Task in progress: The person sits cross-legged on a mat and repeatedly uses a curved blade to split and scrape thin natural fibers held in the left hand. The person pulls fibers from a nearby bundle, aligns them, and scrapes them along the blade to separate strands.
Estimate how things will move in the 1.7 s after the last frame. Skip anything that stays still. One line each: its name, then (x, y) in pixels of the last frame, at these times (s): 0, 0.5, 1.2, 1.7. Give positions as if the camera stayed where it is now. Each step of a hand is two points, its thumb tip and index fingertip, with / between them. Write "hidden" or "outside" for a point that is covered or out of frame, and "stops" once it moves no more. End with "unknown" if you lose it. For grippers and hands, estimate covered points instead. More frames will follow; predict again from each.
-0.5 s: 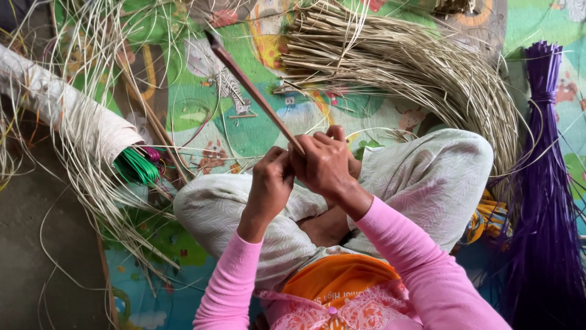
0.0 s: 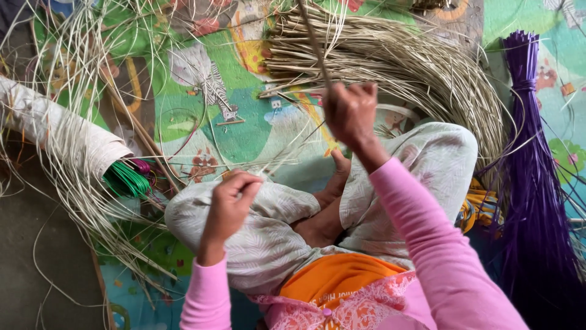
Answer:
long brown scraping blade: (314, 44) (267, 64) (333, 45) (242, 89)
thin pale fiber strand: (298, 142) (330, 101) (306, 126) (366, 104)
left hand: (260, 184)/(263, 185) (271, 167)/(270, 166) (217, 197)/(218, 202) (269, 161)/(274, 150)
right hand: (327, 92)/(333, 102) (292, 128)/(298, 135) (325, 86)/(332, 97) (275, 142)/(283, 150)

